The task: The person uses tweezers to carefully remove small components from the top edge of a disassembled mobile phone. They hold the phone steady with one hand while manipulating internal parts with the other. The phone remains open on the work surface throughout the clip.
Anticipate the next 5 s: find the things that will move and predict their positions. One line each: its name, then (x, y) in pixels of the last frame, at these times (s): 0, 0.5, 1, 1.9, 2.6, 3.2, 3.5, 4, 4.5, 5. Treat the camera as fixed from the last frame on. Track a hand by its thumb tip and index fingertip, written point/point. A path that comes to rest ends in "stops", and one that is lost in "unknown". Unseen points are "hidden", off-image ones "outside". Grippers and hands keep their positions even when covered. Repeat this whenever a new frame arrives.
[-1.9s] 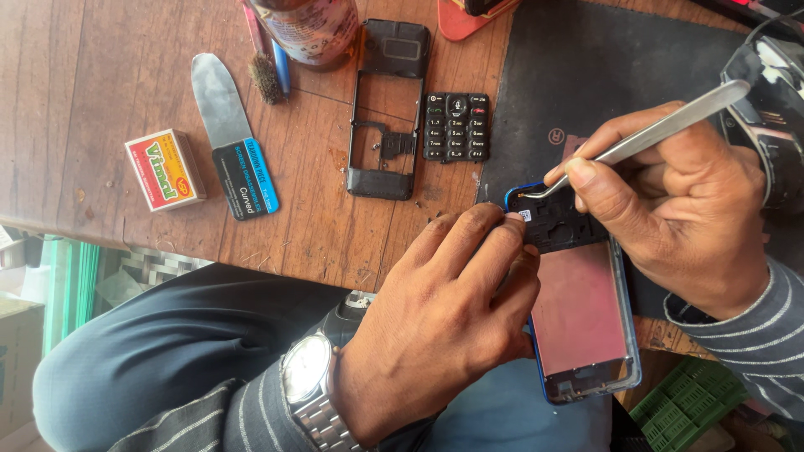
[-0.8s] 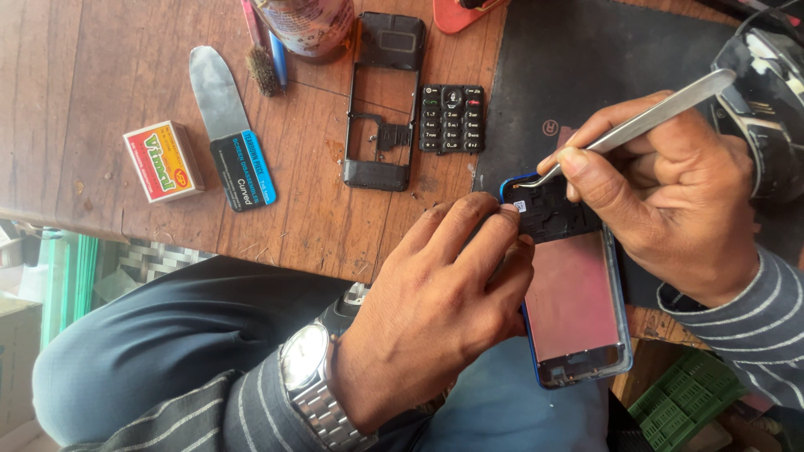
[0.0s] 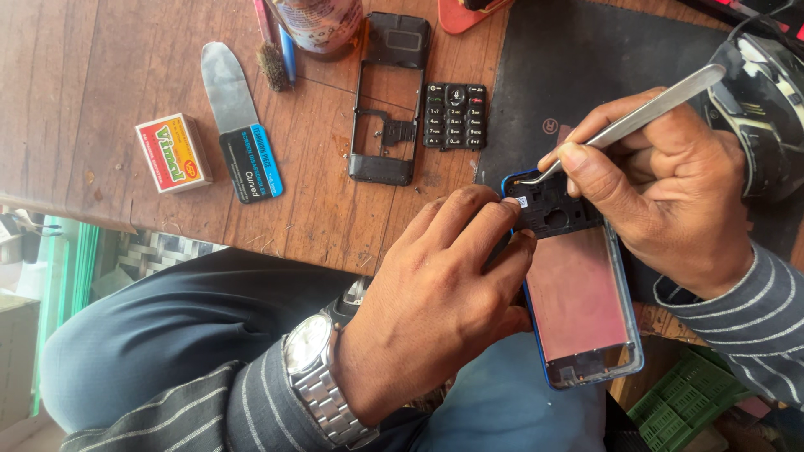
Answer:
curved metal tweezers: (622, 127) (623, 126) (659, 123) (651, 129) (632, 175) stops
blue smartphone frame with copper panel: (573, 279) (568, 276) (575, 279) (575, 290) (557, 286) stops
left hand: (524, 338)/(530, 243) (530, 323)/(526, 245) (523, 329)/(532, 240) (510, 297)/(526, 233) (494, 284)/(517, 235) (497, 289)/(516, 237) stops
right hand: (574, 151)/(587, 133) (572, 152)/(583, 132) (596, 135)/(636, 117) (616, 140)/(628, 117) (581, 187)/(565, 173) (584, 190)/(564, 176) stops

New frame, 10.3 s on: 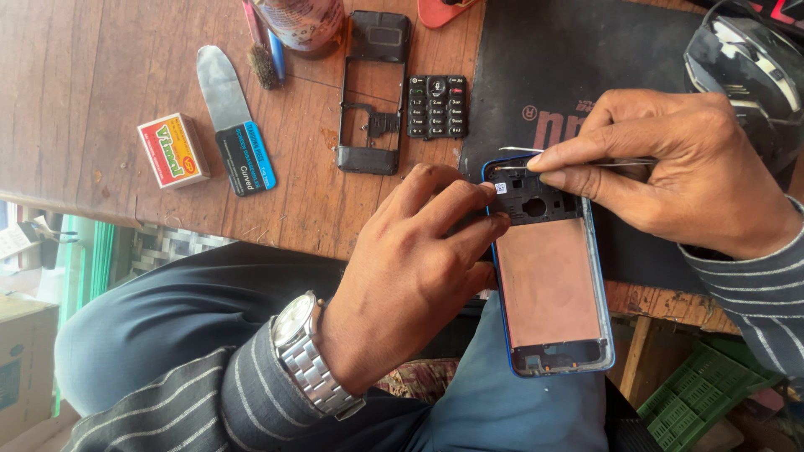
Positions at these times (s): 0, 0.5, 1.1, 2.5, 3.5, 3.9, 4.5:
blue smartphone frame with copper panel: (546, 264) (547, 263) (547, 263) (547, 261) (531, 255) stops
left hand: (488, 274)/(505, 222) (491, 277)/(505, 222) (491, 275)/(505, 220) (490, 275)/(504, 219) (478, 262)/(486, 226) (481, 271)/(488, 223) (477, 269)/(483, 228)
right hand: (556, 183)/(542, 163) (555, 180)/(543, 164) (552, 179)/(541, 162) (555, 179)/(543, 163) (563, 166)/(555, 149) (559, 167)/(550, 150) (559, 169)/(548, 153)

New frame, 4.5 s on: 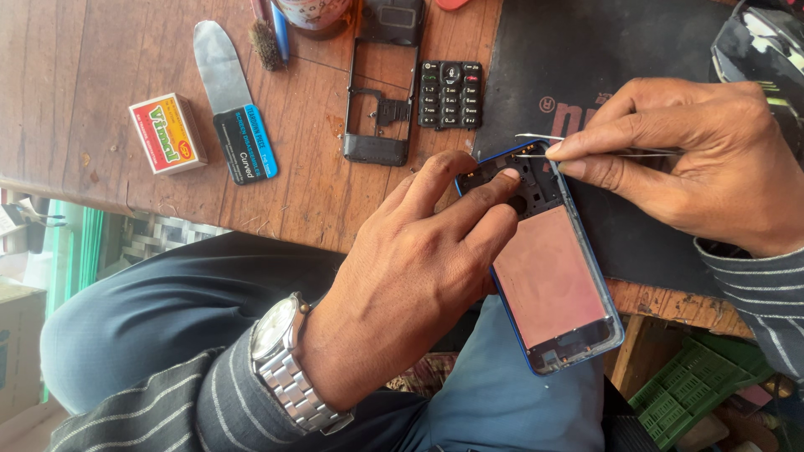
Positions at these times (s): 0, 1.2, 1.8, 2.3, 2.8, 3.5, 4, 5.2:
blue smartphone frame with copper panel: (540, 255) (537, 257) (537, 256) (534, 256) (533, 256) (532, 256) (531, 259) (525, 262)
left hand: (485, 268)/(495, 226) (491, 277)/(496, 228) (489, 278)/(498, 230) (491, 335)/(527, 201) (491, 318)/(515, 209) (490, 302)/(516, 207) (490, 287)/(513, 207) (472, 259)/(501, 213)

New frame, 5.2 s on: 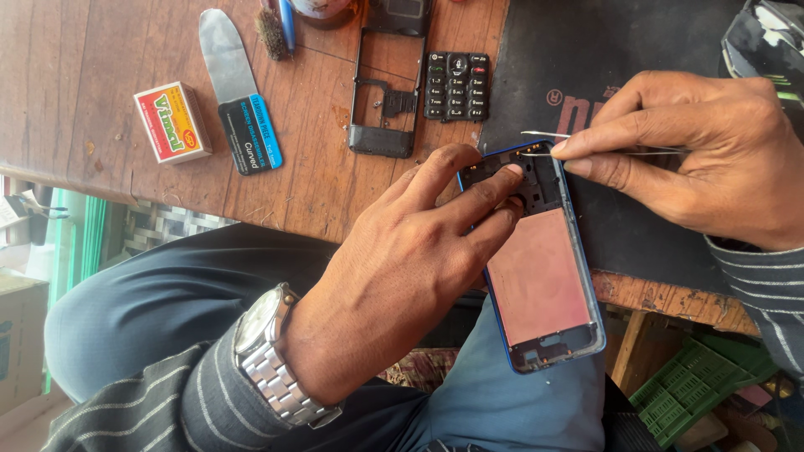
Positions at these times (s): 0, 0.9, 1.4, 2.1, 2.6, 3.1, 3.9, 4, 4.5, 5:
left hand: (476, 252)/(506, 205) (474, 259)/(508, 207) (474, 263)/(505, 209) (479, 265)/(506, 213) (479, 260)/(503, 212) (477, 262)/(501, 213) (478, 263)/(498, 216) (474, 264)/(494, 218) (478, 261)/(498, 215) (477, 264)/(500, 215)

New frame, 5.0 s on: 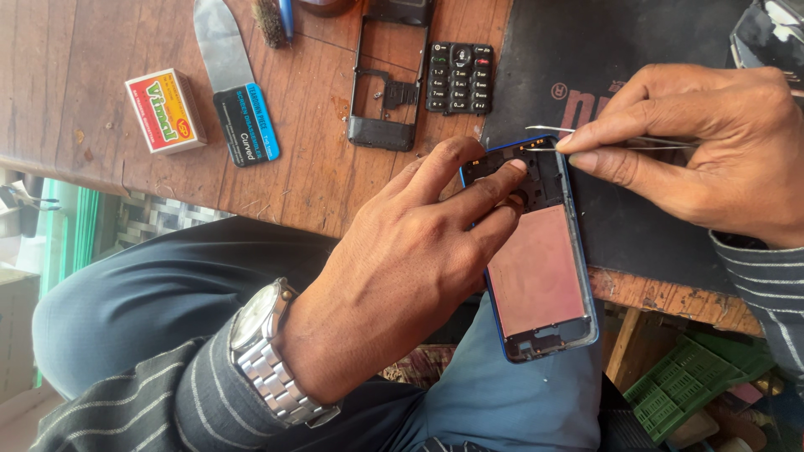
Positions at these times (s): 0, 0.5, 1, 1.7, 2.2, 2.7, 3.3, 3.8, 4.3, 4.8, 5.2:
curved metal tweezers: (634, 143) (634, 142) (633, 144) (632, 144) (632, 145) (632, 142) (628, 139) (627, 138) (626, 132) (626, 122) (624, 118)
left hand: (477, 260)/(501, 210) (478, 254)/(502, 207) (480, 259)/(501, 210) (478, 259)/(502, 209) (479, 258)/(505, 208) (480, 270)/(505, 213) (493, 281)/(513, 210) (493, 281)/(515, 205) (491, 275)/(514, 208) (482, 272)/(515, 206) (480, 268)/(492, 220)
right hand: (584, 157)/(575, 142) (585, 155)/(575, 140) (583, 154)/(575, 139) (581, 156)/(572, 141) (582, 157)/(572, 141) (582, 156)/(574, 141) (577, 161)/(568, 141) (574, 157)/(569, 138) (576, 150)/(570, 131) (578, 139)/(569, 120) (582, 132)/(566, 95)

